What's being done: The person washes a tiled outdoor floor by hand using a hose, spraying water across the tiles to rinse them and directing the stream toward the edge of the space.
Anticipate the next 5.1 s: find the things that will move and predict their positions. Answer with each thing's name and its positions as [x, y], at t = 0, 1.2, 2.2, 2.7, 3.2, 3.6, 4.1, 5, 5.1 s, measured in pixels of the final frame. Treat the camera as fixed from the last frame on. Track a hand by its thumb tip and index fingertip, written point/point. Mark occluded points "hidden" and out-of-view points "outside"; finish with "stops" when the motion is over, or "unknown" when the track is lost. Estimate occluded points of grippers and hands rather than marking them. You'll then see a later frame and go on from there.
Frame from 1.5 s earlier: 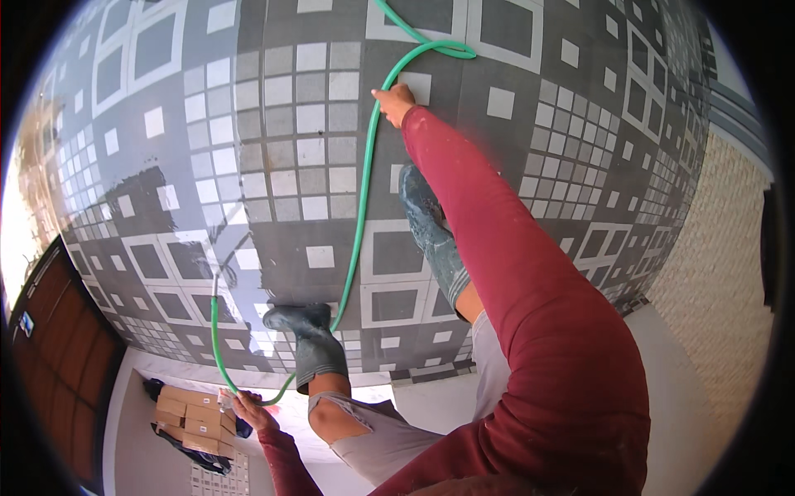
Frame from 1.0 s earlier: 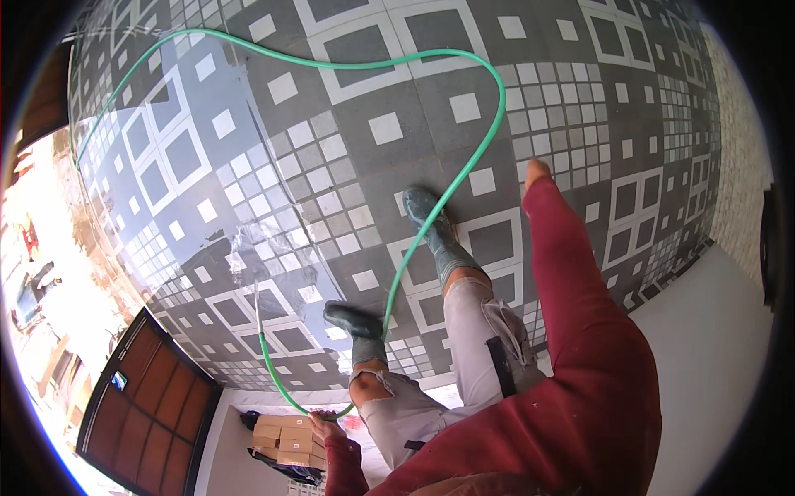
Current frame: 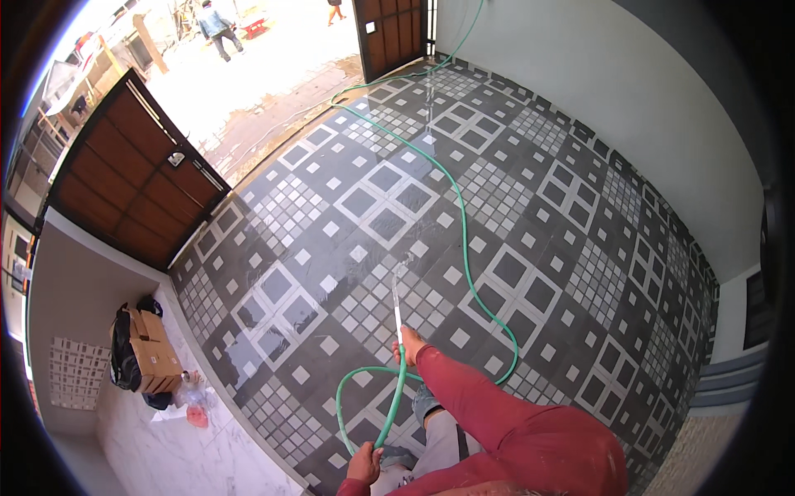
green garden hose: [396, 399] [304, 429] [255, 398] [237, 344] [238, 283] [247, 230] [244, 188] [261, 137] [263, 133]
left hand: [381, 449]/[376, 446] [289, 485]/[290, 485] [237, 441]/[240, 440] [206, 386]/[209, 388] [200, 315]/[202, 314] [209, 249]/[212, 251] [205, 208]/[207, 214] [226, 155]/[228, 161] [230, 148]/[232, 155]
right hand: [402, 329]/[396, 342] [310, 335]/[306, 341] [223, 320]/[226, 322] [235, 259]/[237, 264] [242, 204]/[244, 206] [271, 163]/[270, 165] [259, 145]/[260, 145] [282, 110]/[282, 108] [287, 107]/[285, 107]

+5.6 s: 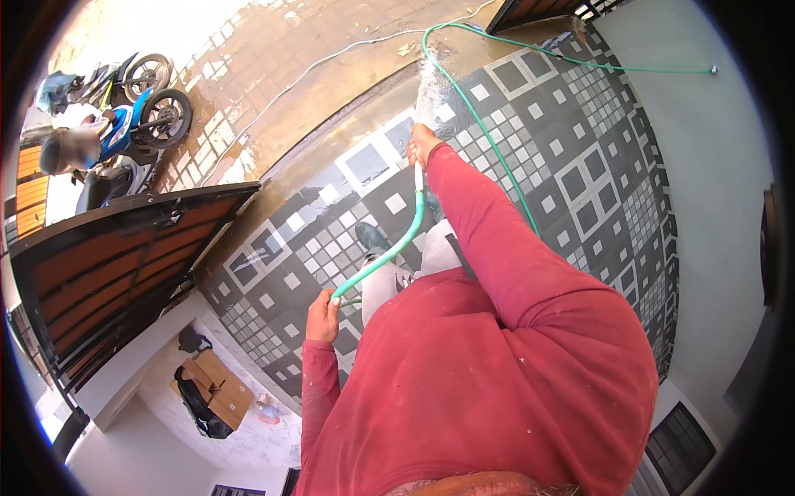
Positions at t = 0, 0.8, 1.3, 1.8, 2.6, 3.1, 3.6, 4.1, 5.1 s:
green garden hose: [390, 253] [450, 252] [416, 221] [388, 180] [331, 157] [324, 175] [392, 147] [387, 147] [277, 228]
left hand: [337, 298]/[336, 296] [421, 302]/[416, 301] [397, 278]/[396, 278] [399, 234]/[399, 238] [369, 194]/[371, 199] [359, 209]/[363, 213] [392, 192]/[395, 197] [387, 188]/[389, 194] [293, 274]/[302, 274]
right hand: [413, 131]/[416, 139] [375, 175]/[385, 174] [328, 184]/[335, 179] [293, 191]/[297, 183] [245, 211]/[247, 202] [234, 227]/[237, 218] [313, 152]/[315, 146] [298, 163]/[302, 159] [224, 245]/[225, 241]

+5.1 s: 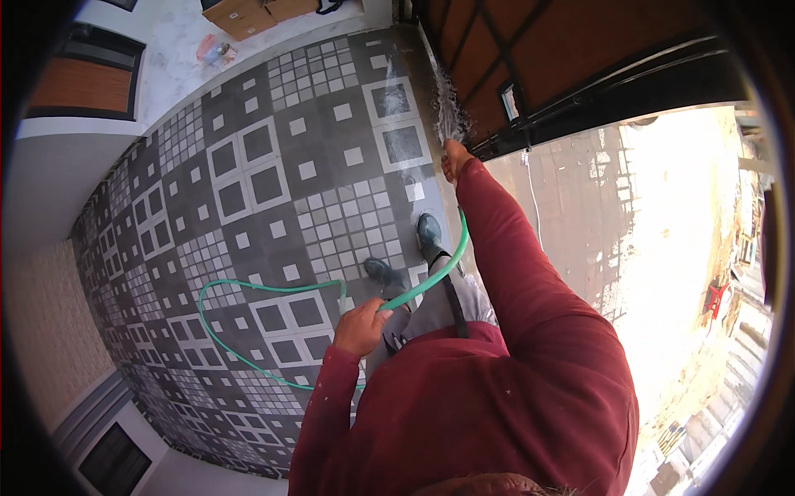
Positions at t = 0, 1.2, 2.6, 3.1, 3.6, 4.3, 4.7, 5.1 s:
green garden hose: [436, 277] [432, 238] [423, 371] [443, 406] [457, 402] [438, 430] [437, 452] [440, 471]
left hand: [389, 311]/[383, 309] [421, 255]/[413, 256] [428, 374]/[418, 364] [462, 407]/[456, 399] [477, 398]/[474, 388] [465, 422]/[464, 413] [463, 455]/[461, 448] [467, 472]/[466, 466]
right hand: [443, 145]/[448, 154] [418, 99]/[421, 106] [481, 358]/[478, 359] [482, 388]/[480, 392] [489, 404]/[486, 404] [468, 441]/[464, 440] [463, 459]/[463, 454] [457, 473]/[454, 471]

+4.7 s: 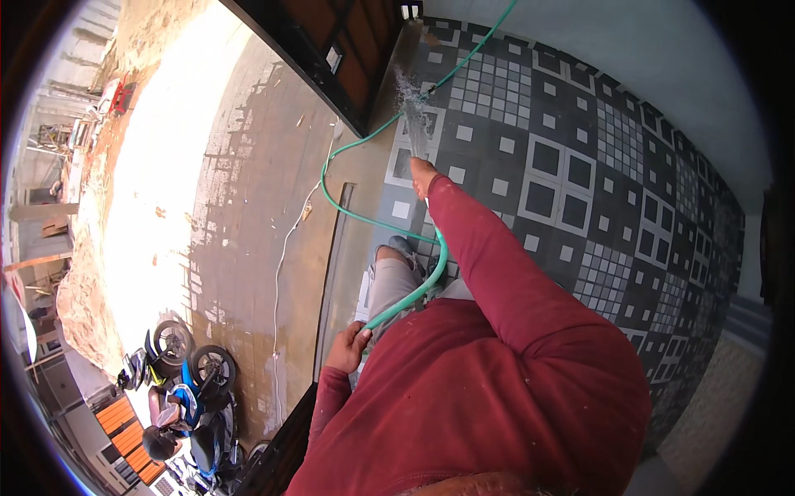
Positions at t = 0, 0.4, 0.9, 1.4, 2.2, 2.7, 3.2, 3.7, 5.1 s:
green garden hose: [420, 291] [447, 207] [460, 139] [497, 118] [507, 116] [565, 199] [657, 121] [674, 97] [729, 235]
left hand: [368, 332]/[370, 336] [390, 232]/[388, 240] [408, 155]/[406, 164] [478, 109]/[474, 119] [545, 164]/[536, 170] [642, 308]/[645, 316] [734, 112]/[739, 111] [696, 38]/[692, 34] [744, 162]/[739, 155]
right hand: [413, 162]/[410, 174] [441, 104]/[443, 116] [436, 59]/[441, 70] [462, 69]/[468, 77] [438, 60]/[442, 55] [421, 108]/[424, 101] [566, 212]/[570, 208] [685, 222]/[687, 219] [714, 304]/[714, 305]

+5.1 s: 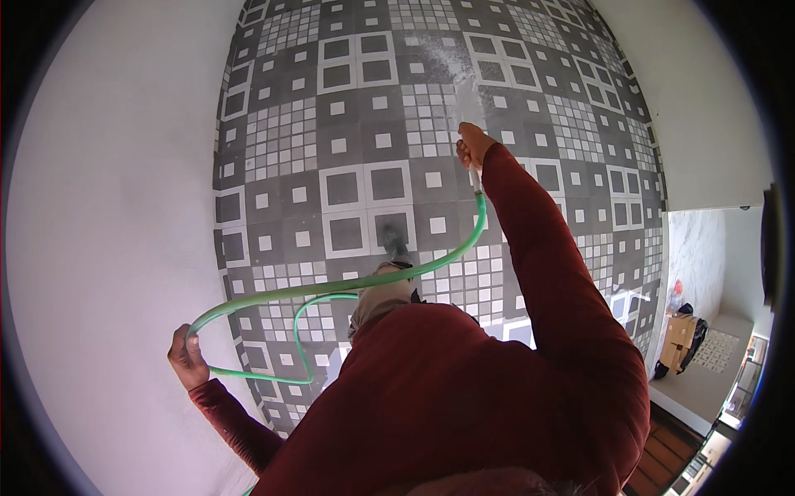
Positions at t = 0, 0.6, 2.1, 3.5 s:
green garden hose: [348, 284] [369, 90] outside outside
left hand: [190, 337]/[190, 331] [237, 62]/[231, 75] outside outside
right hand: [458, 132]/[464, 141] [450, 35]/[458, 39] outside outside

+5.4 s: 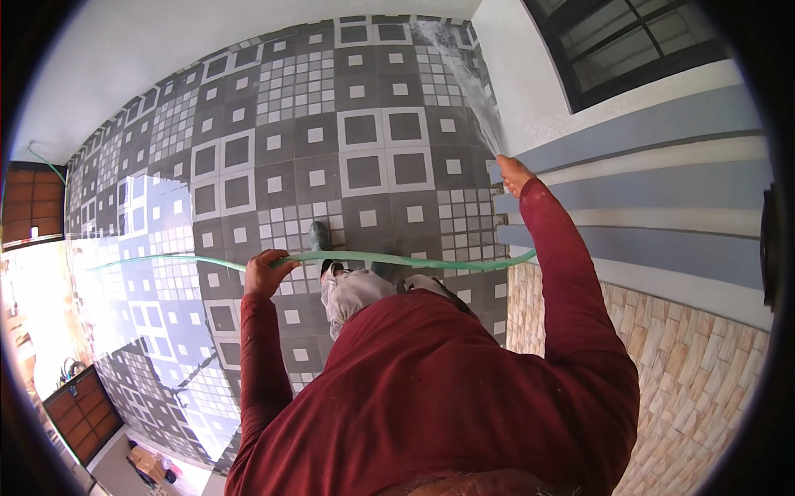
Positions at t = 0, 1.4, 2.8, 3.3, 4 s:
green garden hose: [397, 260] [381, 263] [411, 167] [409, 151] [436, 194]
left hand: [294, 266]/[287, 259] [287, 295]/[277, 289] [393, 184]/[376, 189] [398, 177]/[384, 177] [403, 188]/[391, 191]
right hand: [499, 159]/[505, 173] [458, 135]/[468, 143] [358, 123]/[363, 114] [354, 108]/[359, 100] [416, 176]/[417, 170]

